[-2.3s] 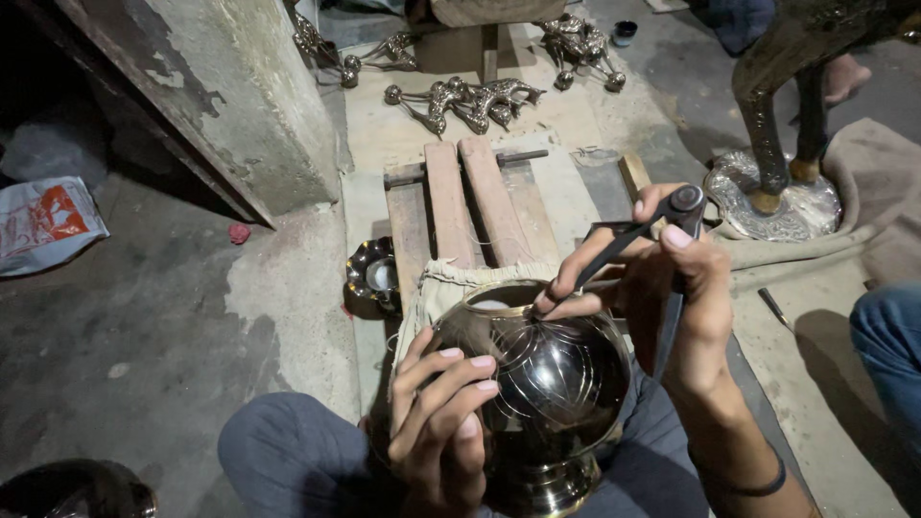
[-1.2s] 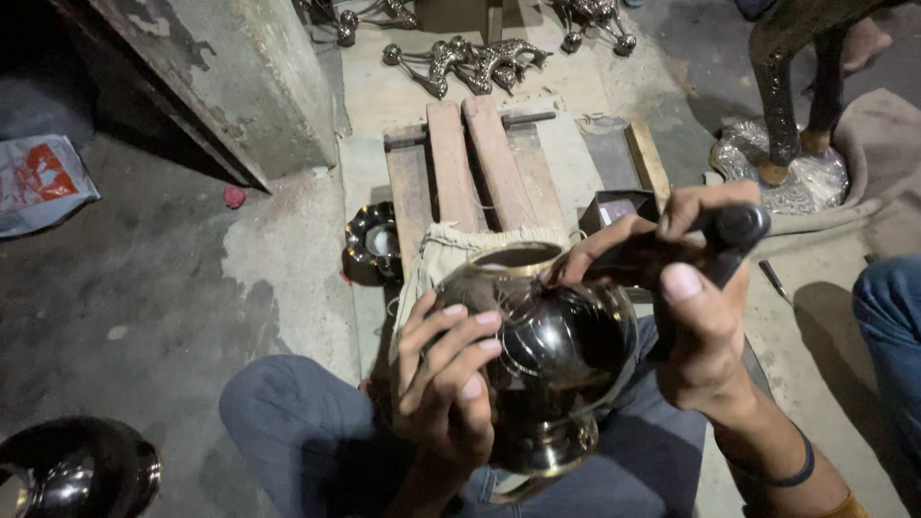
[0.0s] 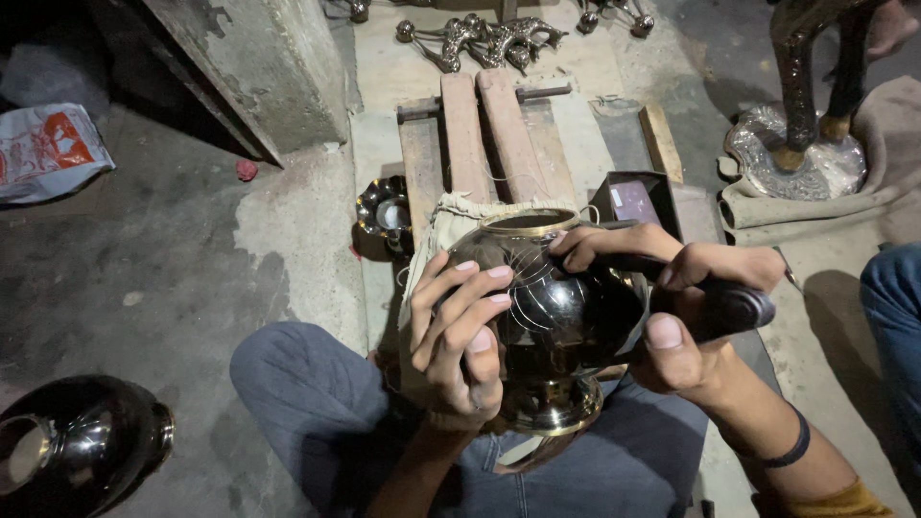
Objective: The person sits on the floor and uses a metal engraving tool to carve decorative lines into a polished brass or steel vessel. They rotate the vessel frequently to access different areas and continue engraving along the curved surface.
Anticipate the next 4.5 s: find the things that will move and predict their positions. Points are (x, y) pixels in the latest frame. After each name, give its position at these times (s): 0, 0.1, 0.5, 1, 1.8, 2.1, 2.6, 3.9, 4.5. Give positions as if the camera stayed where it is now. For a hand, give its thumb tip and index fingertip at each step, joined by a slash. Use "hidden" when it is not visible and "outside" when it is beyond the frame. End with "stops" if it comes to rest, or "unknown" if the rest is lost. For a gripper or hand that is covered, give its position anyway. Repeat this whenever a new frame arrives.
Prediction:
polished black brass vase: (541, 309) (538, 310) (536, 312) (539, 315) (539, 316) (514, 318) (531, 324) (521, 337) (522, 338)
metal divider engraving tool: (688, 295) (686, 297) (686, 299) (692, 299) (676, 182) (683, 195) (683, 218) (672, 242) (672, 269)
left hand: (478, 325)/(496, 296) (476, 326)/(495, 297) (472, 332)/(491, 299) (476, 328)/(494, 300) (454, 267)/(484, 233) (414, 257)/(470, 229) (473, 269)/(491, 238) (433, 285)/(475, 249) (427, 284)/(474, 249)
right hand: (654, 318)/(615, 253) (650, 319)/(596, 264) (639, 324)/(605, 243) (637, 323)/(593, 259) (721, 148)/(666, 141) (727, 166)/(667, 162) (725, 186)/(678, 175) (693, 207)/(664, 192) (642, 267)/(644, 218)

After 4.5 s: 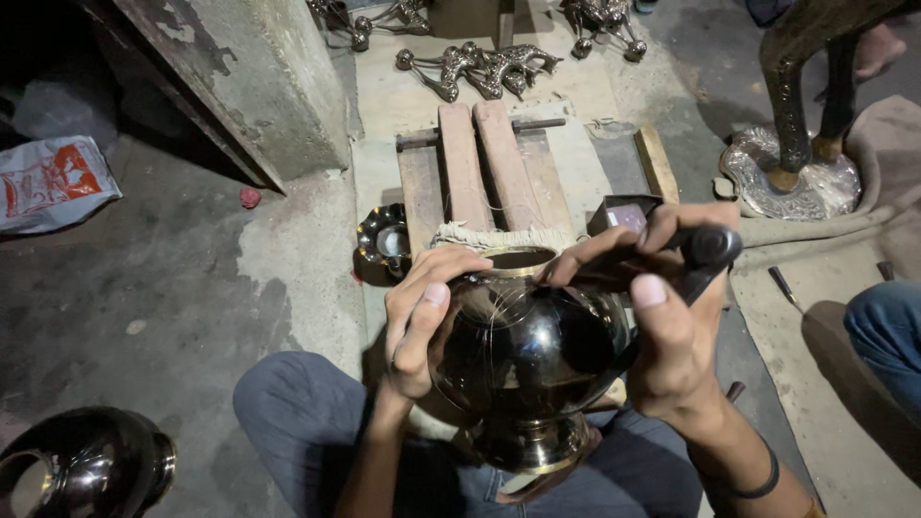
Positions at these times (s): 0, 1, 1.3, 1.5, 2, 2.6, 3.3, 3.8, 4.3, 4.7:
metal divider engraving tool: (673, 276) (668, 253) (647, 205) (644, 200) (643, 201) (676, 280) (658, 318) (660, 220) (653, 207) (631, 202)
right hand: (643, 274)/(644, 229) (663, 241)/(654, 217) (681, 153)/(634, 168) (672, 149)/(627, 164) (673, 147)/(625, 168) (643, 286)/(654, 249) (622, 349)/(640, 293) (708, 166)/(665, 133) (666, 154)/(663, 140) (630, 162)/(637, 128)

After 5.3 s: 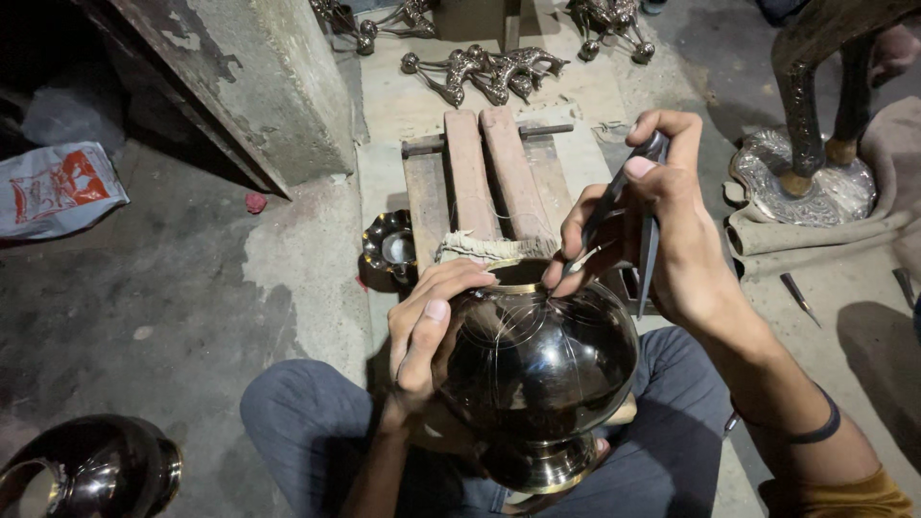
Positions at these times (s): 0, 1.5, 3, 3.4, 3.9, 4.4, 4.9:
metal divider engraving tool: (635, 204) (631, 336) (721, 262) (719, 254) (691, 249) (683, 241) (671, 235)
left hand: (436, 312)/(483, 279) (432, 304)/(480, 272) (504, 299)/(508, 271) (455, 304)/(483, 275) (429, 296)/(476, 272) (447, 298)/(483, 275) (439, 295)/(480, 279)
right hand: (647, 159)/(631, 148) (604, 379)/(630, 359) (730, 269)/(744, 209) (749, 235)/(746, 197) (724, 220)/(712, 196) (709, 209)/(704, 184) (697, 208)/(694, 184)

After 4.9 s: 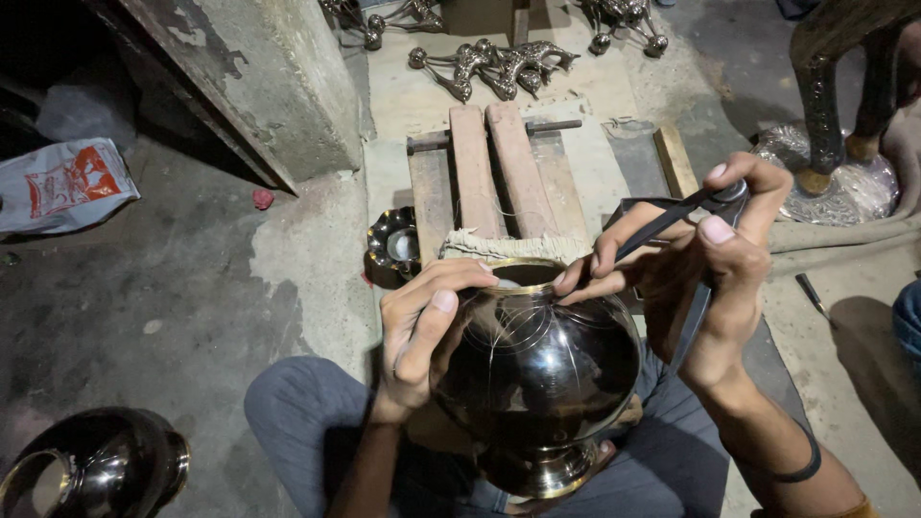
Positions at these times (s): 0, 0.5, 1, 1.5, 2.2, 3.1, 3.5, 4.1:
metal divider engraving tool: (685, 242) (675, 244) (668, 235) (664, 232) (679, 315) (665, 228) stops
right hand: (713, 214)/(711, 188) (691, 213)/(702, 172) (692, 182)/(688, 164) (693, 176)/(680, 157) (633, 374)/(594, 295) (695, 180)/(675, 159) (689, 182)/(666, 165) (674, 200)/(679, 166)

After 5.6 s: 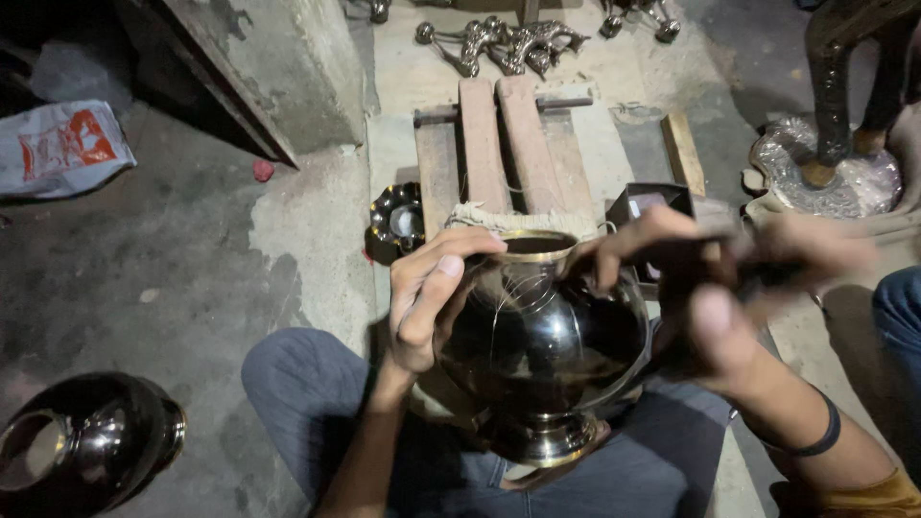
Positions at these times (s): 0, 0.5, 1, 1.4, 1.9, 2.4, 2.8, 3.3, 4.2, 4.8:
metal divider engraving tool: (702, 276) (691, 202) (686, 209) (681, 223) (670, 274) (667, 297) (688, 308) (681, 328) (669, 190) (640, 186)
right hand: (688, 292)/(609, 275) (717, 164)/(703, 136) (709, 167)/(703, 139) (695, 198)/(709, 149) (622, 274)/(621, 291) (661, 385)/(631, 252) (666, 404)/(634, 285) (639, 428)/(612, 313) (641, 213)/(681, 115) (636, 229)/(662, 129)

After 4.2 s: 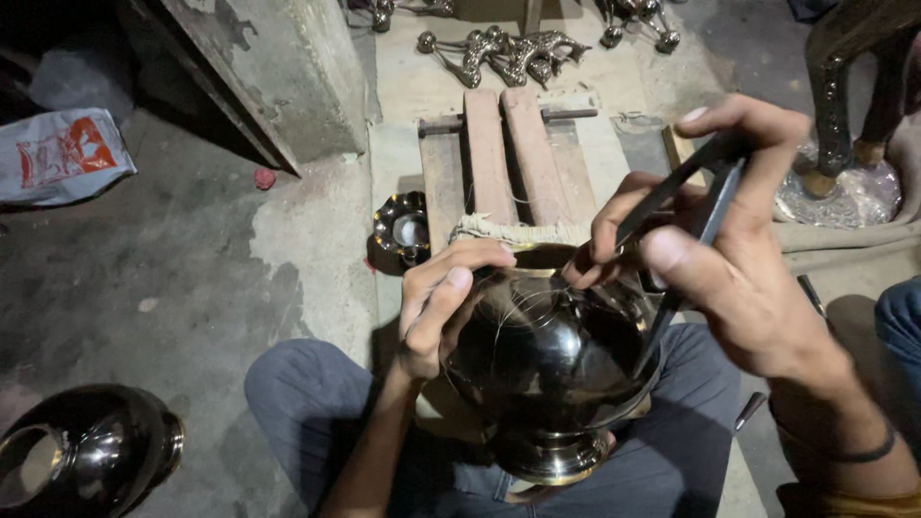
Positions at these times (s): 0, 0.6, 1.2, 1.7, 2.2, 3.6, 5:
polished black brass vase: (550, 355) (548, 354) (547, 355) (546, 351) (532, 355) (520, 339) (554, 331)
metal divider engraving tool: (688, 210) (658, 206) (673, 206) (682, 201) (699, 273) (734, 349) (714, 405)
left hand: (456, 279)/(503, 260) (455, 277)/(500, 264) (420, 329)/(421, 266) (501, 459)/(497, 406) (408, 359)/(436, 324) (468, 398)/(413, 309) (501, 390)/(447, 305)
right hand: (662, 234)/(697, 135) (657, 250)/(678, 148) (696, 231)/(689, 150) (721, 214)/(712, 143) (776, 280)/(733, 233) (755, 370)/(793, 324) (625, 364)/(735, 394)

